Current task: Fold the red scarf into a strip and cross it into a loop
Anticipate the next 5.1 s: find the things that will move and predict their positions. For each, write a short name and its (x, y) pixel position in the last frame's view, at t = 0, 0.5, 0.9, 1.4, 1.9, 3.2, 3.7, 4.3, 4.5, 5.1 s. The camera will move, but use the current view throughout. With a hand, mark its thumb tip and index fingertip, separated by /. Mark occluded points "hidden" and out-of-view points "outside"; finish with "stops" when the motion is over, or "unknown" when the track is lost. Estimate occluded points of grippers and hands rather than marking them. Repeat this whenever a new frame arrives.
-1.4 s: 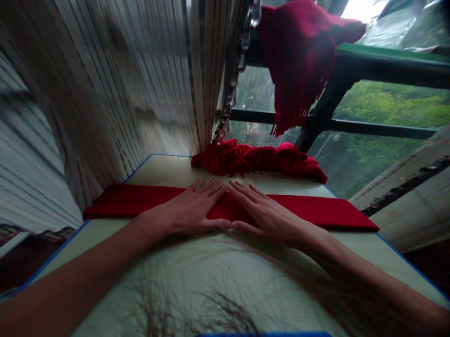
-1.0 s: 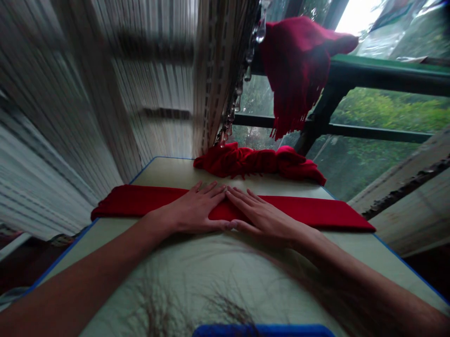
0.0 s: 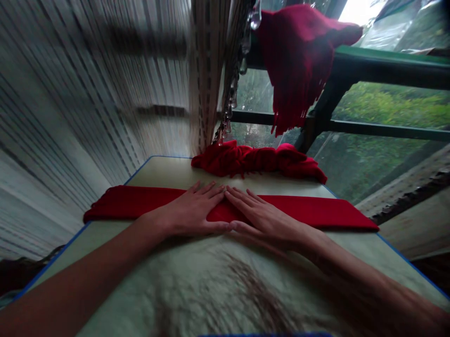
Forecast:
left hand: (234, 229)/(231, 192) (232, 235)/(232, 193) (196, 229)/(207, 199) (139, 218)/(153, 206) (140, 209)/(149, 206) (129, 209)/(160, 189) (128, 206)/(158, 188) (125, 204)/(154, 187) (123, 205)/(154, 186) (127, 206)/(153, 189)
right hand: (229, 227)/(225, 192) (229, 233)/(225, 193) (229, 232)/(223, 197) (219, 224)/(212, 207) (175, 220)/(177, 205) (176, 212)/(175, 202) (190, 197)/(183, 192) (209, 206)/(197, 191) (222, 206)/(201, 191) (227, 210)/(200, 198)

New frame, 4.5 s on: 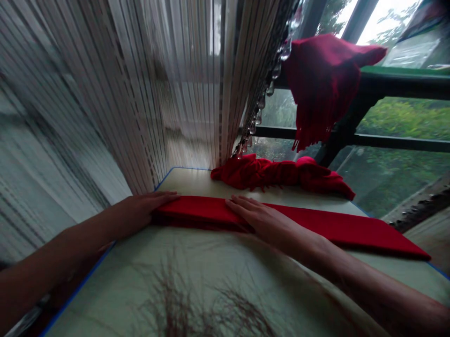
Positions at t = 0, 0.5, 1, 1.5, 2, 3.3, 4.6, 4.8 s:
left hand: (150, 213)/(178, 195) (154, 214)/(177, 198) (166, 217)/(179, 197) (193, 213)/(197, 195) (189, 215)/(194, 194) (262, 226)/(251, 198) (266, 236)/(252, 204) (267, 236)/(252, 204)
right hand: (246, 218)/(225, 202) (252, 223)/(225, 209) (246, 238)/(231, 208) (266, 215)/(257, 195) (338, 220)/(324, 203) (258, 221)/(250, 196) (267, 224)/(260, 197) (265, 228)/(258, 200)

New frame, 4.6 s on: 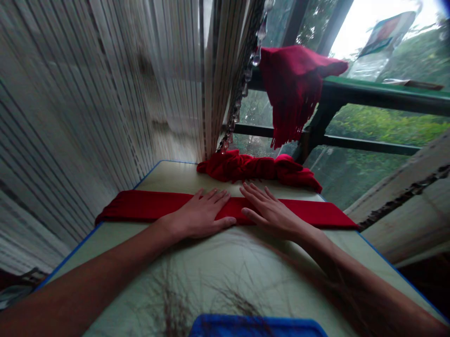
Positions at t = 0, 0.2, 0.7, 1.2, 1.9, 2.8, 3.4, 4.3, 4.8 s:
left hand: (238, 221)/(231, 195) (238, 221)/(231, 196) (238, 221)/(232, 195) (238, 222)/(231, 195) (237, 220)/(230, 196) (222, 220)/(225, 196) unknown

